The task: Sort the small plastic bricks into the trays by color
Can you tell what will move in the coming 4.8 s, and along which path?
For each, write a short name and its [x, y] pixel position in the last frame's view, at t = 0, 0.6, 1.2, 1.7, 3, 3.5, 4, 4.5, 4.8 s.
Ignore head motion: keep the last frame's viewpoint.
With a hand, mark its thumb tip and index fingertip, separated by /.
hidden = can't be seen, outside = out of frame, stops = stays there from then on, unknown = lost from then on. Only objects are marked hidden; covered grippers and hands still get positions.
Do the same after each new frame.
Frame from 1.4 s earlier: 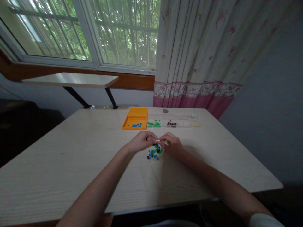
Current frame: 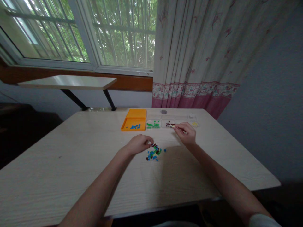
white brick: [172, 127] [184, 121] hidden hidden hidden hidden hidden hidden hidden
dark brown brick: hidden hidden [155, 143] [157, 140] [158, 140] [171, 130] [173, 128] [172, 128] [173, 122]
left hand: [150, 145]/[153, 144] [150, 145]/[153, 145] [153, 143]/[155, 143] [158, 142]/[157, 141] [157, 142]/[157, 141] [151, 141]/[152, 141] [150, 143]/[151, 144] stops
right hand: [174, 128]/[174, 127] [186, 122]/[186, 122] [162, 140]/[160, 140] [159, 143]/[158, 140] [161, 143]/[159, 140] [172, 132]/[171, 130] [174, 131]/[173, 128] [174, 131]/[173, 128] [174, 124]/[174, 123]

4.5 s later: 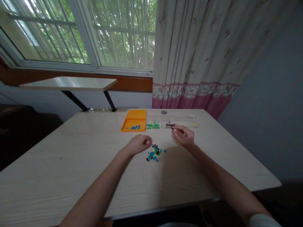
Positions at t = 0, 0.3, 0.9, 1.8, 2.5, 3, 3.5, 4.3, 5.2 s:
small blue brick: hidden hidden hidden hidden [157, 145] [158, 141] [148, 128] [135, 123] hidden
blue brick: [165, 151] [165, 151] [165, 151] [165, 151] [165, 151] [165, 151] [165, 151] [164, 151] [162, 137]
left hand: [150, 144]/[151, 145] [150, 144]/[151, 145] [150, 144]/[151, 145] [152, 146]/[153, 146] [156, 144]/[157, 144] [157, 143]/[157, 142] [147, 131]/[147, 129] [135, 124]/[134, 123] [152, 135]/[153, 134]
right hand: [174, 132]/[173, 129] [174, 125]/[174, 123] [173, 128]/[172, 127] [160, 144]/[159, 144] [160, 145]/[159, 143] [160, 142]/[160, 142] [166, 154]/[166, 150] [165, 154]/[166, 151] [161, 137]/[162, 141]

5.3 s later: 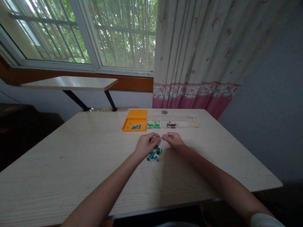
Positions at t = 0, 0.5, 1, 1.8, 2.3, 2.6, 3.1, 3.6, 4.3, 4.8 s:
blue brick: [163, 136] [161, 137] [158, 135] [150, 126] [141, 123] [129, 123] hidden hidden hidden hidden
tiny blue brick: hidden hidden hidden hidden hidden [163, 150] [162, 148] [161, 141] [156, 134] [148, 125]
left hand: [159, 139]/[159, 138] [160, 140]/[159, 138] [157, 136]/[156, 134] [149, 129]/[148, 126] [140, 125]/[139, 123] [129, 124]/[127, 124] [131, 124]/[130, 123] [159, 142]/[160, 141] [155, 136]/[155, 135] [147, 129]/[146, 127]
right hand: [162, 135]/[164, 140] [161, 136]/[161, 140] [163, 135]/[161, 139] [166, 151]/[162, 149] [164, 150]/[162, 150] [165, 150]/[164, 149] [164, 148]/[164, 149] [162, 142]/[162, 142] [162, 143]/[161, 142] [163, 151]/[162, 151]

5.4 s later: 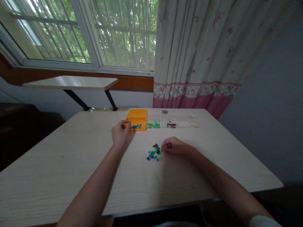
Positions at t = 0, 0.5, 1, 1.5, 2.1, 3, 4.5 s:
small green brick: hidden [161, 149] [161, 139] [161, 139] [148, 127] [147, 127] hidden
blue brick: hidden hidden hidden hidden hidden [158, 149] [160, 139]
left hand: [130, 123]/[129, 123] [130, 125]/[130, 124] [160, 142]/[159, 139] [160, 142]/[159, 140] [147, 130]/[147, 128] [147, 129]/[145, 128] [156, 140]/[155, 139]
right hand: [165, 150]/[163, 151] [163, 149]/[163, 150] [163, 139]/[162, 138] [162, 140]/[162, 139] [162, 146]/[159, 145] [162, 150]/[158, 150] [161, 140]/[160, 140]

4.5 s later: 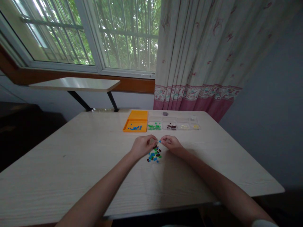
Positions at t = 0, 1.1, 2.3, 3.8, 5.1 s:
blue brick: [160, 141] [161, 141] [151, 131] [130, 126] hidden
dark brown brick: hidden hidden [160, 150] [160, 146] [159, 141]
left hand: [156, 142]/[156, 141] [159, 144]/[159, 141] [149, 133]/[148, 130] [129, 127]/[128, 125] [157, 144]/[157, 142]
right hand: [161, 142]/[161, 142] [161, 141]/[161, 143] [162, 153]/[160, 150] [162, 146]/[161, 147] [161, 142]/[160, 142]

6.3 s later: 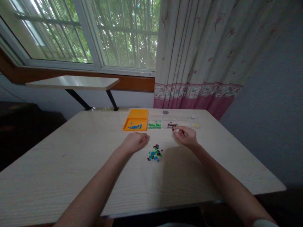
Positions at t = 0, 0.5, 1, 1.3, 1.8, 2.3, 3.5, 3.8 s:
green brick: hidden hidden hidden hidden [158, 147] [158, 143] [151, 130] [151, 129]
left hand: [147, 140]/[146, 142] [148, 140]/[146, 142] [148, 140]/[144, 145] [149, 144]/[151, 146] [155, 148]/[156, 148] [158, 143]/[158, 145] [150, 133]/[149, 130] [150, 132]/[148, 130]
right hand: [174, 132]/[173, 130] [173, 131]/[172, 129] [174, 125]/[174, 122] [165, 143]/[162, 142] [162, 147]/[159, 147] [161, 145]/[159, 142] [163, 151]/[160, 148] [163, 151]/[160, 148]

